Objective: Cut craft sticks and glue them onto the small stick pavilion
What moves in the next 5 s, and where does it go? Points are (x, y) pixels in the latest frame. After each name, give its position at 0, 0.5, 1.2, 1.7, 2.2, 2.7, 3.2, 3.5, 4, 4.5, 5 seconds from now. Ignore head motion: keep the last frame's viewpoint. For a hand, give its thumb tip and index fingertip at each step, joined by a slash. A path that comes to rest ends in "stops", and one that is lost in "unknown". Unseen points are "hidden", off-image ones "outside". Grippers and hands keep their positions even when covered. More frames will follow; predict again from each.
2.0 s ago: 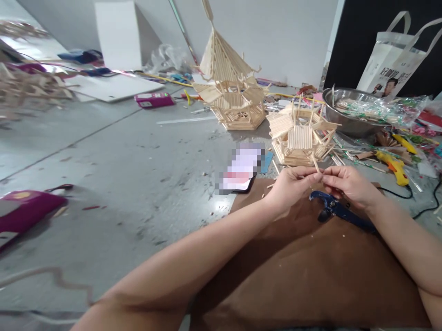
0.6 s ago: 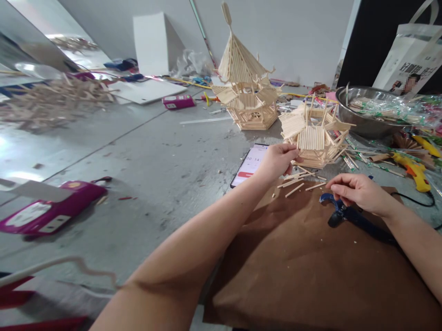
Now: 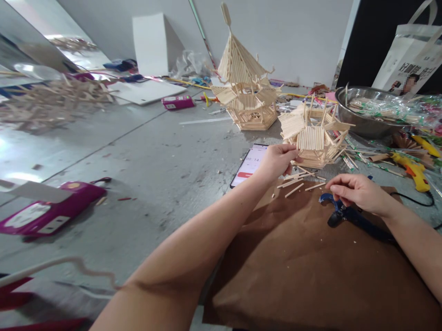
blue pipe cutter: (343, 211) (343, 211) (343, 211) (343, 211) (348, 209) (388, 169) (374, 169) (375, 178) (370, 180) (368, 182) (352, 185)
short wooden craft stick: (295, 147) (292, 153) (334, 182) (330, 178) (324, 175) (321, 173) (333, 185) (346, 191) (331, 194) (333, 198) (329, 185)
left hand: (298, 152)/(300, 155) (296, 154)/(296, 158) (328, 191)/(328, 195) (329, 184)/(328, 194) (327, 177)/(324, 184) (323, 173)/(325, 178) (336, 185)/(332, 195) (349, 196)/(341, 203) (348, 201)/(338, 199) (345, 204)/(342, 206) (331, 189)/(329, 199)
right hand: (329, 189)/(325, 191) (330, 188)/(326, 190) (339, 174)/(337, 175) (343, 172)/(348, 178) (368, 222)/(363, 212) (389, 194)/(381, 188) (375, 191)/(358, 179) (370, 199)/(355, 186) (349, 198)/(347, 193) (347, 200)/(348, 197) (354, 201)/(351, 172)

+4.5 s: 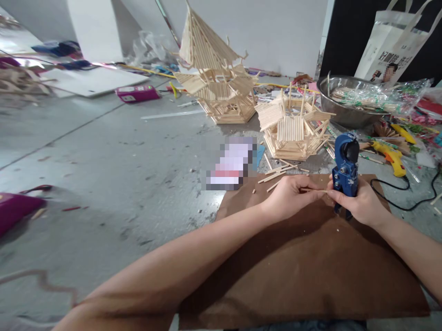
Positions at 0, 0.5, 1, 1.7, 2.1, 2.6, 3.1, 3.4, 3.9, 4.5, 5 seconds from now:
blue pipe cutter: (346, 171) (332, 175) (328, 184) (328, 184) (326, 183) (328, 182) (326, 182) (325, 181) (326, 181) stops
short wooden craft stick: (314, 190) (310, 177) (314, 181) (309, 181) (310, 180) (313, 180) (307, 180) (307, 178) (307, 177) (312, 180) (314, 181)
left hand: (326, 195)/(323, 198) (311, 181)/(310, 191) (312, 187)/(323, 185) (313, 185)/(316, 188) (305, 184)/(315, 187) (317, 185)/(314, 193) (311, 182)/(309, 192) (312, 180)/(309, 189) (314, 180)/(318, 182) (318, 183)/(309, 194) (319, 183)/(307, 193)
right hand: (328, 191)/(330, 187) (337, 191)/(333, 162) (329, 195)/(327, 175) (334, 196)/(330, 181) (333, 195)/(329, 176) (332, 195)/(328, 173) (334, 195)/(330, 182) (334, 194)/(332, 189) (335, 198)/(327, 176) (340, 202)/(325, 174) (336, 200)/(325, 175)

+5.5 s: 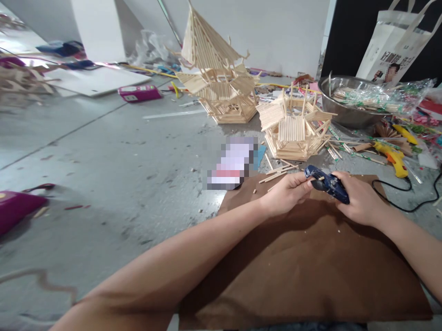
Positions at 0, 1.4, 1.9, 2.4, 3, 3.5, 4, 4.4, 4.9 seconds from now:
left hand: (320, 185)/(310, 196) (315, 177)/(311, 185) (317, 182)/(313, 193) (318, 183)/(311, 196) (315, 184)/(309, 197) (315, 184)/(313, 191) (314, 184)/(309, 196) (307, 182)/(309, 191) (311, 182)/(310, 194)
right hand: (337, 199)/(329, 178) (339, 190)/(334, 170) (338, 196)/(332, 177) (337, 196)/(331, 177) (337, 196)/(332, 181) (335, 196)/(331, 181) (339, 200)/(330, 179) (338, 201)/(327, 176) (339, 201)/(325, 178)

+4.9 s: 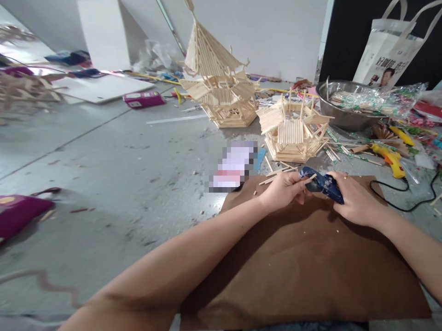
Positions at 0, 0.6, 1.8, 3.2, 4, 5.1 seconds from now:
short wooden craft stick: (309, 179) (307, 182) (306, 180) (273, 146) (274, 147) (308, 178)
left hand: (310, 183)/(309, 194) (311, 186)/(305, 201) (312, 183)/(304, 196) (276, 140)/(278, 150) (276, 142)/(280, 152) (307, 184)/(310, 191)
right hand: (337, 201)/(324, 179) (335, 199)/(327, 179) (334, 198)/(329, 183) (338, 191)/(336, 178) (338, 192)/(335, 177) (335, 195)/(330, 176)

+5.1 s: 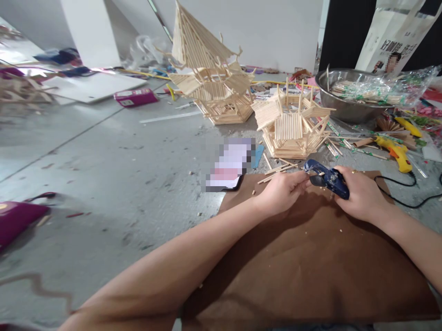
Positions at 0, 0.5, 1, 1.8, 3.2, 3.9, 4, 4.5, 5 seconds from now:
blue pipe cutter: (329, 178) (329, 179) (327, 181) (325, 184) (324, 180) (323, 182) (323, 182) (333, 168) (330, 174)
short wooden craft stick: (309, 176) (309, 175) (305, 179) (304, 180) (308, 184) (306, 183) (306, 183) (312, 178) (280, 146)
left hand: (308, 182)/(312, 189) (307, 182)/(307, 194) (312, 191)/(314, 199) (310, 194)/(313, 201) (311, 187)/(310, 197) (306, 189)/(311, 199) (310, 186)/(311, 200) (316, 184)/(312, 199) (285, 145)/(277, 159)
right hand: (337, 192)/(333, 173) (337, 192)/(332, 172) (335, 196)/(331, 175) (334, 196)/(330, 177) (334, 193)/(333, 181) (335, 194)/(333, 180) (336, 193)/(333, 180) (341, 181)/(342, 166) (340, 185)/(339, 171)

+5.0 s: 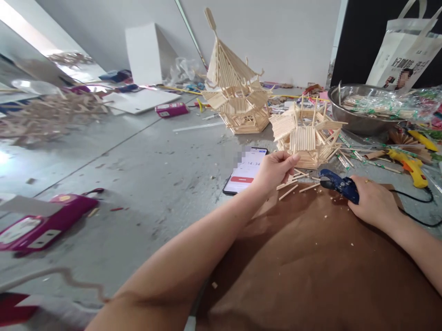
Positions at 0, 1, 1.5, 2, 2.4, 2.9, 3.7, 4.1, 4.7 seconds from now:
short wooden craft stick: (295, 156) (286, 146) stops
left hand: (300, 155)/(291, 168) (290, 148)/(284, 161) (289, 146)/(285, 161) (289, 146)/(286, 158) stops

